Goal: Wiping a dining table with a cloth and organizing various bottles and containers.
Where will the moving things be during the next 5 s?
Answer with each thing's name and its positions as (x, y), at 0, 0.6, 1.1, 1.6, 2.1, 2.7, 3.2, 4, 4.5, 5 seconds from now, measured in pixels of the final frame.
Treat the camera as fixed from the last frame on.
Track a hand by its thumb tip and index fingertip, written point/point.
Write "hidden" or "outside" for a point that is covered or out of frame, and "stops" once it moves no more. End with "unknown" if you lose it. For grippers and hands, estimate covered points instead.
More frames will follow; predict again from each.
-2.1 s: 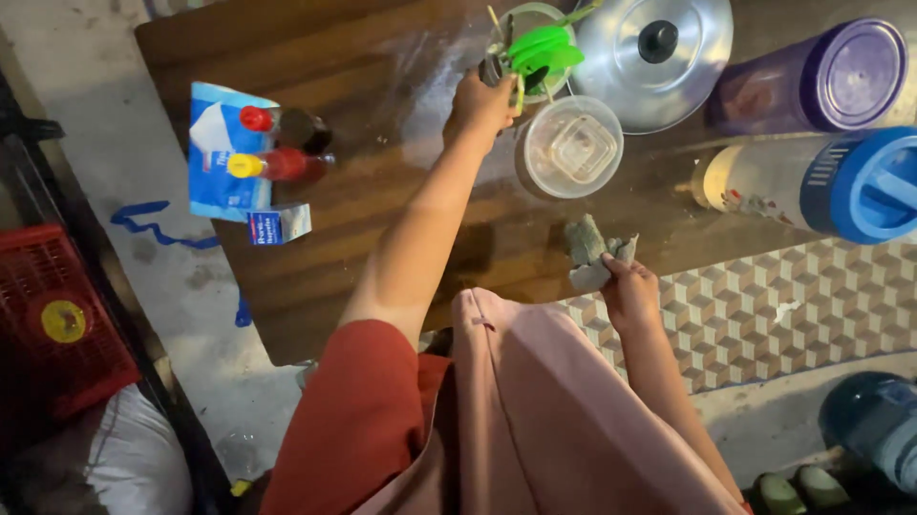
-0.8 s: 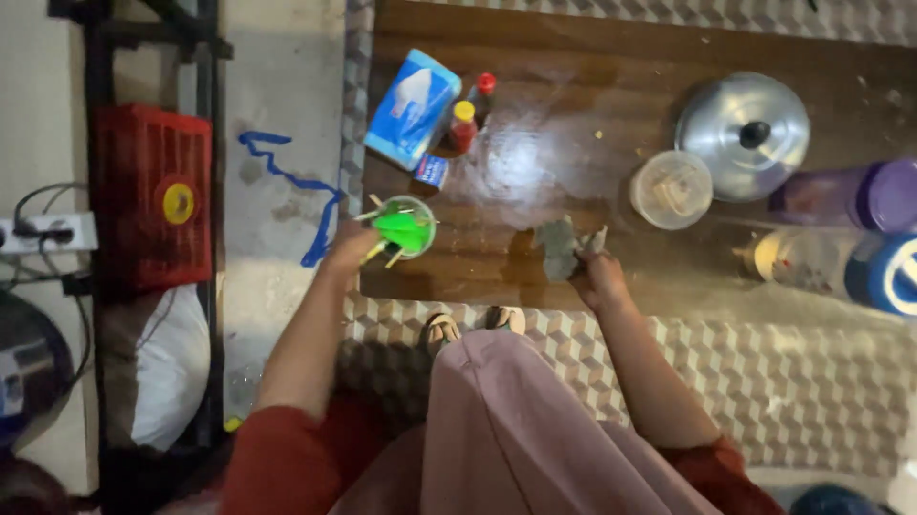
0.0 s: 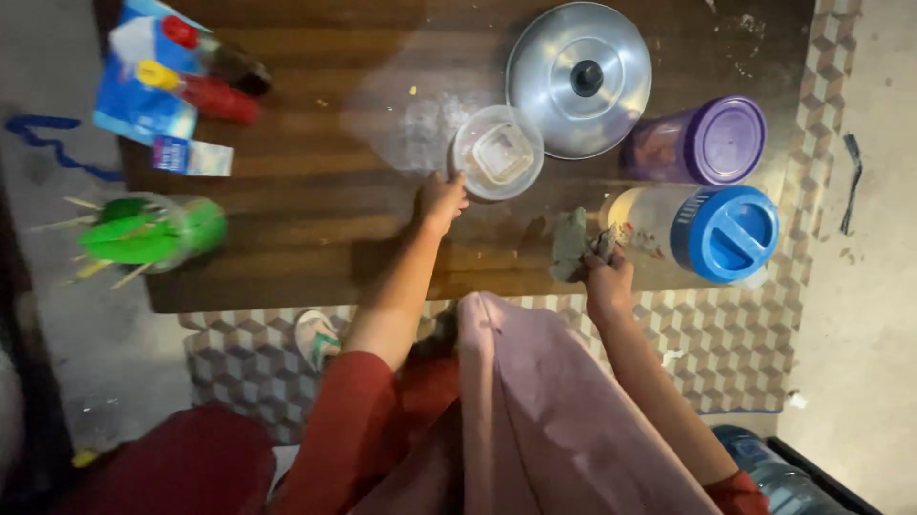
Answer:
clear round plastic container: (497, 152) (429, 151) (259, 201) (245, 212) stops
metal lid with black knob: (580, 80) (580, 80) (580, 80) (580, 80) (573, 79) (631, 40) (600, 14) outside (296, 1) (296, 1)
green plate of food: hidden hidden hidden hidden hidden (530, 112) (492, 70) (264, 29) hidden hidden
grey wiping cloth: (576, 245) (550, 227) (488, 194) (565, 199) (564, 109) (640, 67) (608, 45) outside (320, 19) (409, 28)
left hand: (463, 175)/(456, 175) (408, 185)/(413, 198) (289, 242)/(285, 241) (416, 189)/(419, 193) (461, 139)/(461, 134) (515, 120)/(506, 129) (457, 101)/(459, 113) (298, 97)/(328, 87) (312, 122)/(340, 119) (305, 82)/(332, 84)
right hand: (588, 254)/(589, 238) (561, 235)/(561, 221) (506, 197)/(502, 181) (587, 179)/(579, 179) (557, 112)/(581, 77) (637, 69)/(654, 45) (610, 37)/(622, 9) outside (327, 18)/outside (409, 55)/(406, 40)

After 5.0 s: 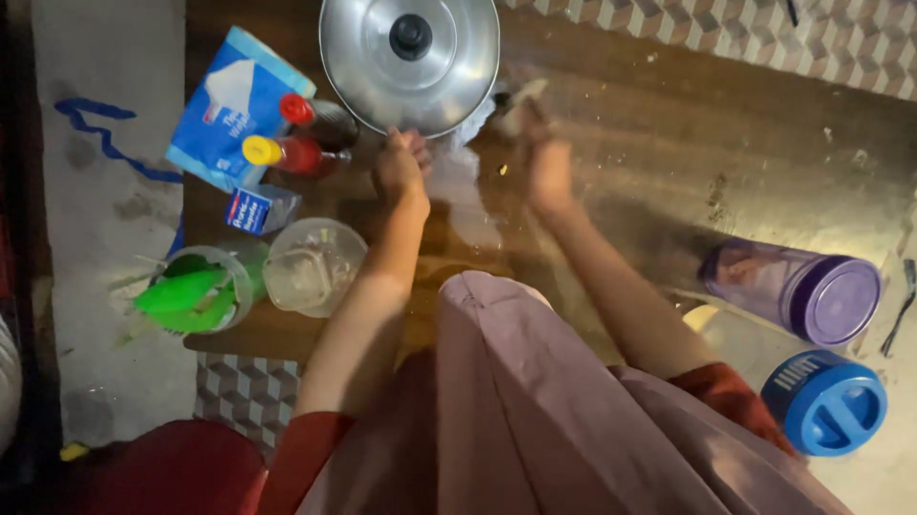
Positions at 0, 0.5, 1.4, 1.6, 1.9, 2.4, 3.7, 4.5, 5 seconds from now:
grey wiping cloth: (521, 106) (684, 87) (532, 132) (656, 63) (529, 126) (592, 100) (543, 126) (455, 238) (510, 255)
left hand: (393, 132)/(418, 135) (384, 131)/(413, 133) (452, 96)/(471, 109) (447, 82)/(466, 97) (473, 90)/(488, 104) (468, 89)/(480, 100) (400, 175)/(412, 177) (438, 212)/(441, 213) (510, 222)/(512, 223)
right hand: (516, 134)/(514, 116) (643, 98)/(619, 95) (596, 130)/(591, 120) (619, 86)/(636, 52) (542, 145)/(526, 113) (617, 80)/(662, 55) (526, 170)/(521, 127) (450, 266)/(443, 235) (520, 279)/(529, 253)

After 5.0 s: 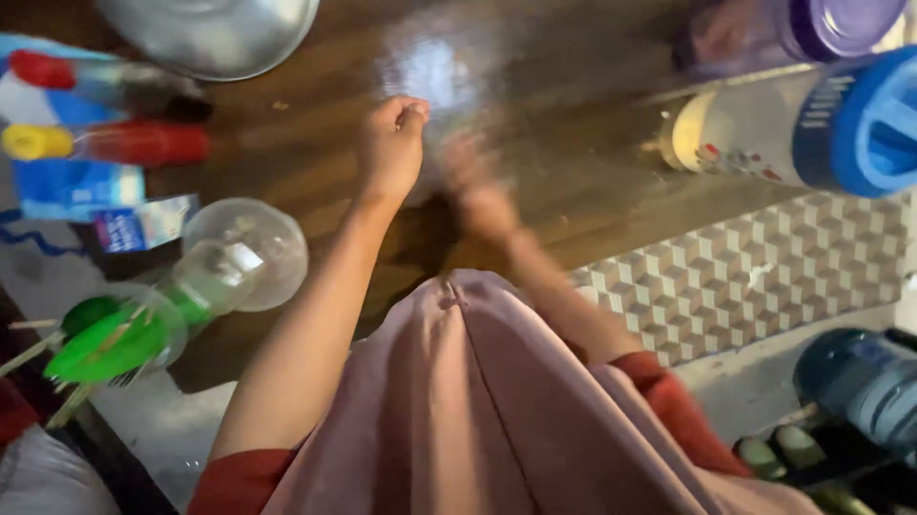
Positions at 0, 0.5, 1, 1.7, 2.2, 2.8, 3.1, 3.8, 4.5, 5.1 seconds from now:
clear pitcher with blue lid: (810, 132) (810, 132) (824, 118) (476, 119) (273, 157) (248, 180) stops
purple lidded canister: (788, 29) (788, 29) (788, 29) (788, 29) (788, 29) (788, 29) (788, 29) outside (831, 72) (788, 131)
grey wiping cloth: (461, 154) (672, 196) (775, 214) (560, 187) (408, 197) (634, 148) (745, 178) (771, 150) (800, 189) (777, 214)
left hand: (417, 108)/(423, 109) (570, 134)/(570, 130) (728, 126)/(754, 64) (411, 147)/(385, 76) (224, 183)/(195, 141) (492, 112)/(502, 10) (773, 86)/outside (768, 61)/outside outside (813, 245)/outside
right hand: (485, 174)/(480, 142) (679, 224)/(682, 194) (796, 168)/(782, 173) (557, 130)/(551, 135) (390, 159)/(386, 142) (629, 147)/(628, 133) (755, 175)/(746, 165) (790, 159)/(789, 137) (898, 104)/(774, 94) (831, 142)/(730, 126)

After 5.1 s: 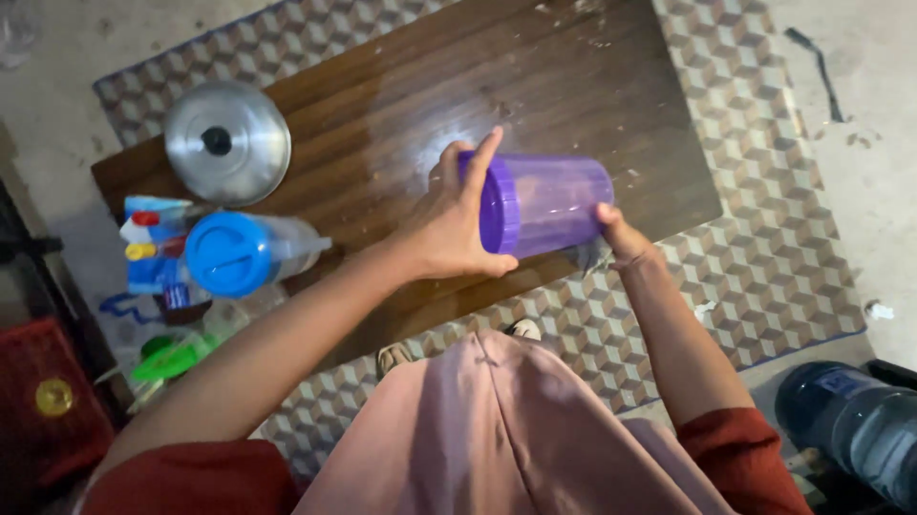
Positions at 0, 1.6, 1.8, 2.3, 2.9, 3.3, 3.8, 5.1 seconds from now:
purple lidded canister: (542, 205) (317, 181) (315, 178) (317, 182) (318, 182) (317, 189) (311, 192) (311, 204)
grey wiping cloth: (593, 256) (387, 208) (489, 152) (383, 174) (361, 152) (490, 71) (567, 93) (602, 1)
left hand: (508, 268)/(486, 128) (352, 201)/(311, 131) (352, 208)/(312, 135) (358, 200)/(310, 133) (356, 207)/(317, 135) (359, 212)/(318, 144) (358, 208)/(309, 146) (465, 145)/(416, 98)
right hand: (596, 207)/(563, 200) (410, 217)/(395, 193) (503, 179)/(495, 157) (416, 196)/(391, 178) (382, 167)/(361, 147) (491, 79)/(477, 75) (563, 107)/(567, 94) (608, 20)/(598, 0)

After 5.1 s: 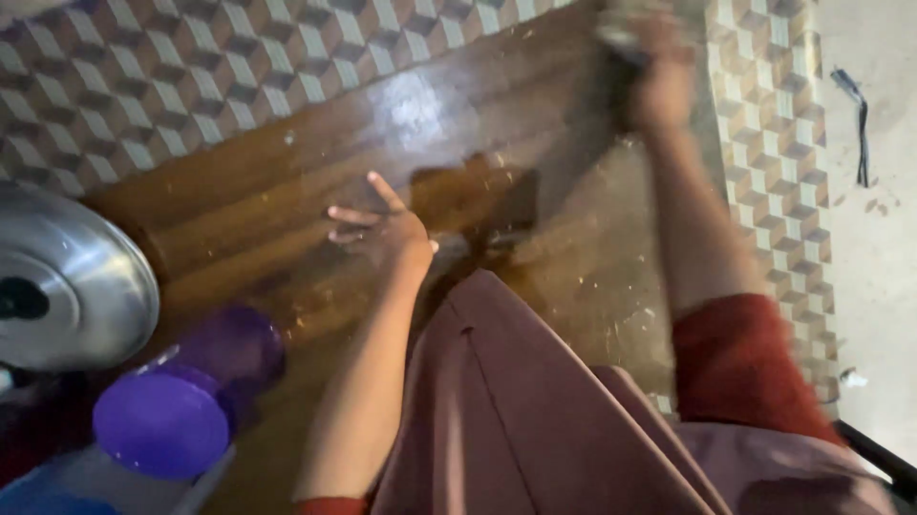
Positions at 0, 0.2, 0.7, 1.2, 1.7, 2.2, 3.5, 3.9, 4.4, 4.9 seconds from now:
grey wiping cloth: (633, 29) (694, 12) (277, 147) (302, 129) (339, 113) (561, 137) (699, 151) (570, 221) (626, 133) (653, 31)
left hand: (433, 236)/(360, 171) (430, 240)/(356, 174) (429, 257)/(371, 203) (417, 223)/(388, 196) (414, 214)/(381, 185) (443, 240)/(387, 174) (418, 250)/(358, 180) (420, 250)/(357, 180) (421, 249)/(359, 180) (424, 244)/(359, 178)
right hand: (638, 59)/(628, 26) (689, 25)/outside (352, 179)/(284, 161) (340, 182)/(298, 144) (393, 165)/(343, 115) (583, 189)/(565, 144) (676, 196)/(676, 164) (559, 255)/(553, 217) (654, 148)/(681, 110) (625, 61)/(635, 14)

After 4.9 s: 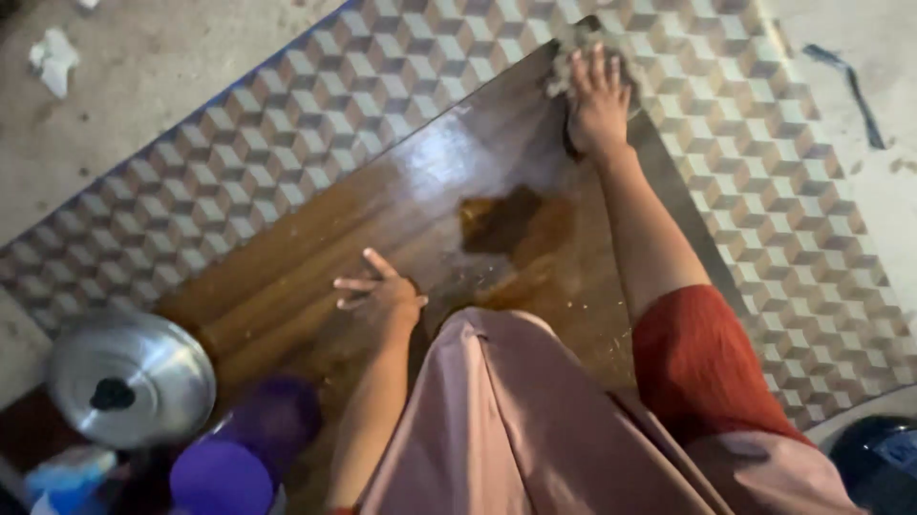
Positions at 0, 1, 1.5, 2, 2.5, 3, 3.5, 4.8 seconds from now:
grey wiping cloth: (587, 64) (528, 173) (491, 278) (502, 325) (628, 307) (723, 326) (662, 331) (748, 280)
left hand: (420, 289)/(354, 243) (415, 288)/(355, 240) (406, 293)/(370, 242) (398, 301)/(370, 253) (417, 307)/(387, 262) (428, 350)/(406, 308) (450, 376)/(441, 343) (495, 342)/(481, 307)
right hand: (569, 94)/(567, 54) (545, 201)/(531, 179) (529, 295)/(519, 272) (539, 349)/(519, 320) (640, 333)/(648, 309) (719, 345)/(720, 323) (661, 371)/(651, 344) (743, 283)/(736, 275)

